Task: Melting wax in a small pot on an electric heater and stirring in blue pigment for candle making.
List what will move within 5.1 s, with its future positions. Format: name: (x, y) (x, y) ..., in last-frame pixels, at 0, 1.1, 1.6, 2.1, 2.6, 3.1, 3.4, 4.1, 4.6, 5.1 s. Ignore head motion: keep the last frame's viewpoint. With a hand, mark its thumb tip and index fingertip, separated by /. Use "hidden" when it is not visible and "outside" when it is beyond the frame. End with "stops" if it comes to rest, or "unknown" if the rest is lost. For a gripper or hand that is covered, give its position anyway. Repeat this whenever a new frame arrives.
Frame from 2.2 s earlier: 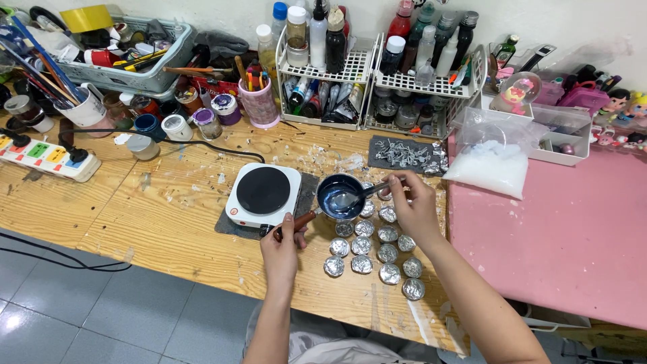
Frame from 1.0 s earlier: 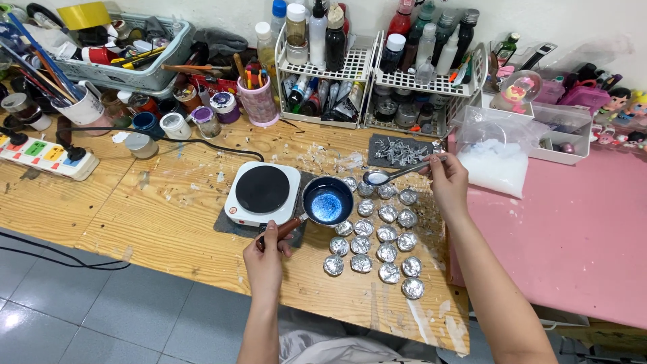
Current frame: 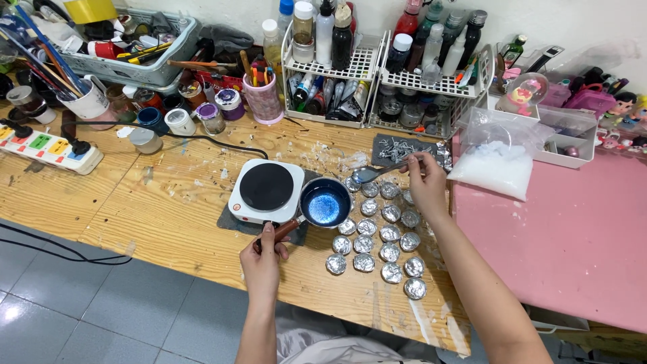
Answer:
small blue pot with wooden handle: (323, 203) (342, 203) (343, 203) (347, 205) (344, 204) (345, 204) (348, 204) (358, 205) (359, 205) (353, 207)
metal spoon: (385, 170) (368, 188) (371, 196) (397, 182) (426, 176) (420, 177) (425, 174) (382, 198) (393, 193) (427, 176)
left hand: (269, 225)/(286, 231) (289, 221)/(306, 227) (291, 220)/(308, 226) (294, 221)/(310, 227) (291, 221)/(308, 233) (292, 220)/(309, 229) (296, 218)/(312, 225) (307, 217)/(322, 227) (308, 217)/(323, 231) (300, 222)/(317, 230)
right hand: (411, 158)/(406, 160) (393, 188)/(390, 186) (404, 178)/(397, 180) (440, 162)/(431, 167) (464, 163)/(456, 165) (446, 172)/(444, 171) (461, 168)/(454, 170) (406, 193)/(403, 191) (433, 175)/(424, 179) (467, 164)/(458, 166)

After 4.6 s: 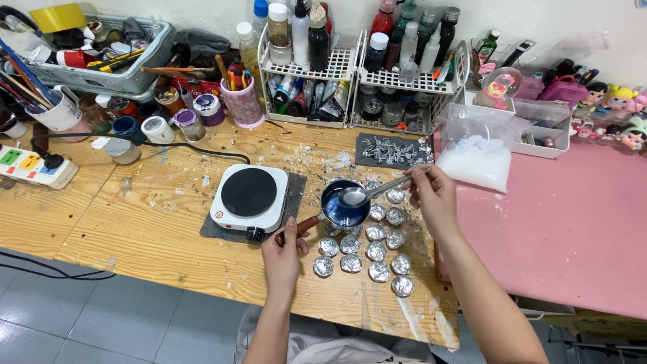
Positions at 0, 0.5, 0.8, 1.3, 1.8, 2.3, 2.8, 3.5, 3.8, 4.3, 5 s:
small blue pot with wooden handle: (343, 204) (337, 207) (335, 207) (336, 208) (326, 209) (283, 200) (246, 194) (240, 193) stops
metal spoon: (376, 190) (409, 172) (409, 175) (402, 175) (344, 202) (298, 202) (267, 192) stops
left hand: (292, 219)/(309, 232) (284, 224)/(302, 231) (281, 225)/(299, 231) (282, 224)/(300, 234) (268, 227)/(289, 236) (221, 227)/(243, 234) (182, 228)/(207, 237) (179, 225)/(205, 235) stops
right hand: (414, 171)/(406, 175) (447, 158)/(439, 161) (441, 163)/(435, 165) (445, 161)/(437, 164) (368, 209)/(361, 203) (327, 228)/(312, 221) (374, 175)/(370, 167) (408, 144)/(409, 139) (401, 147)/(402, 143) (401, 151)/(402, 147) (417, 152)/(421, 147)

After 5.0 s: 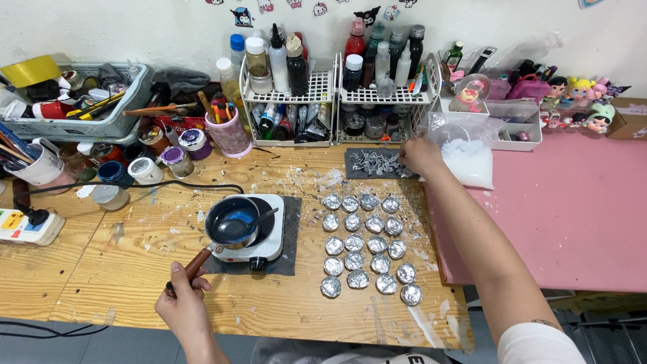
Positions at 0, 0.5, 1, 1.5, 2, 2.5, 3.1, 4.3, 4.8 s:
small candle wick: hidden (399, 152) (334, 195) (330, 202) (330, 201) (330, 200) hidden hidden hidden
right hand: (401, 161)/(403, 156) (397, 155)/(401, 153) (337, 197)/(338, 192) (334, 204)/(334, 199) (332, 204)/(333, 199) (332, 204)/(334, 199) (405, 147)/(405, 139) (398, 158)/(403, 153) (401, 163)/(403, 158)

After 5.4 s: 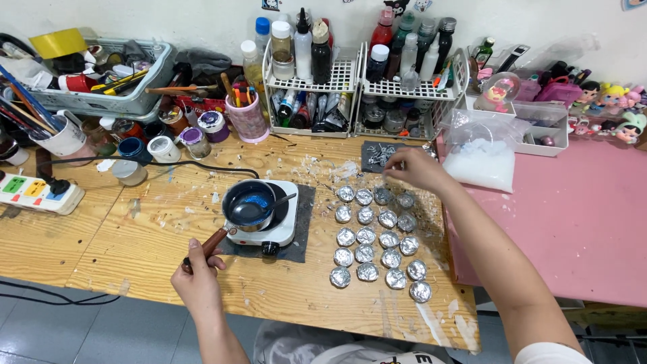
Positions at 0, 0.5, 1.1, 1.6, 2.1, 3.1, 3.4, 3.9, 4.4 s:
small candle wick: (384, 175) (362, 194) (362, 193) (363, 193) hidden hidden hidden hidden hidden
small candle wick: hidden hidden hidden hidden hidden hidden hidden (422, 158) (392, 187)
right hand: (384, 176)/(387, 172) (363, 198)/(365, 193) (365, 195)/(368, 191) (366, 194)/(368, 189) (369, 183)/(373, 181) (429, 150)/(429, 152) (426, 151)/(423, 151) (424, 161)/(423, 157) (395, 192)/(398, 187)

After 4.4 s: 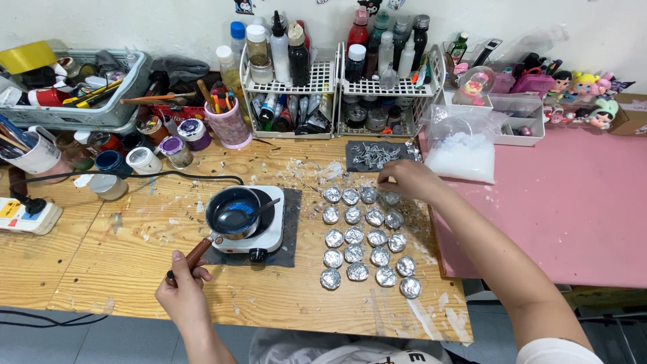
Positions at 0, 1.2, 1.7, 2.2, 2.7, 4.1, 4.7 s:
small candle wick: (379, 185) (376, 200) (375, 202) (374, 204) (367, 209) (371, 186) (366, 190)
left hand: (176, 252)/(202, 261) (188, 242)/(212, 244) (197, 241)/(214, 250) (193, 292)/(153, 295) (361, 215)/(357, 192) (341, 210)/(342, 203) (344, 211)/(345, 206)
right hand: (382, 190)/(385, 185) (378, 202)/(378, 196) (377, 204)/(378, 198) (375, 208)/(377, 203) (374, 215)/(375, 208) (373, 190)/(376, 185) (369, 193)/(369, 187)

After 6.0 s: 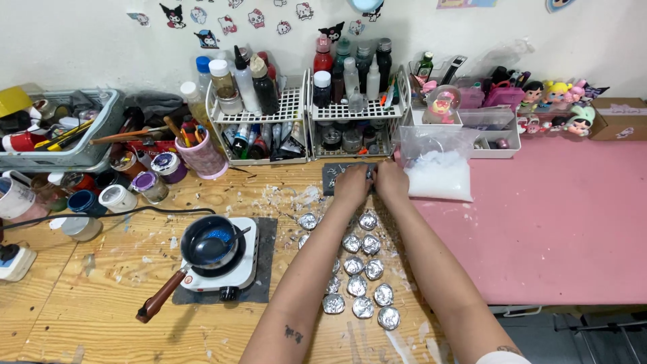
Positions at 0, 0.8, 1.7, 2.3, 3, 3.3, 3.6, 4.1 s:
small candle wick: hidden hidden hidden hidden (356, 187) (341, 220) (336, 243) (353, 252)
left hand: (369, 183)/(364, 172) (365, 190)/(362, 178) (367, 189)/(362, 178) (366, 188)/(361, 177) (356, 191)/(356, 186) (336, 220)/(340, 218) (332, 244)/(333, 240) (315, 246)/(315, 237)
right hand: (376, 172)/(381, 173) (377, 170)/(379, 168) (383, 166)/(388, 162) (376, 187)/(378, 176) (363, 191)/(361, 184) (350, 227)/(346, 217) (344, 248)/(343, 240) (356, 256)/(358, 249)

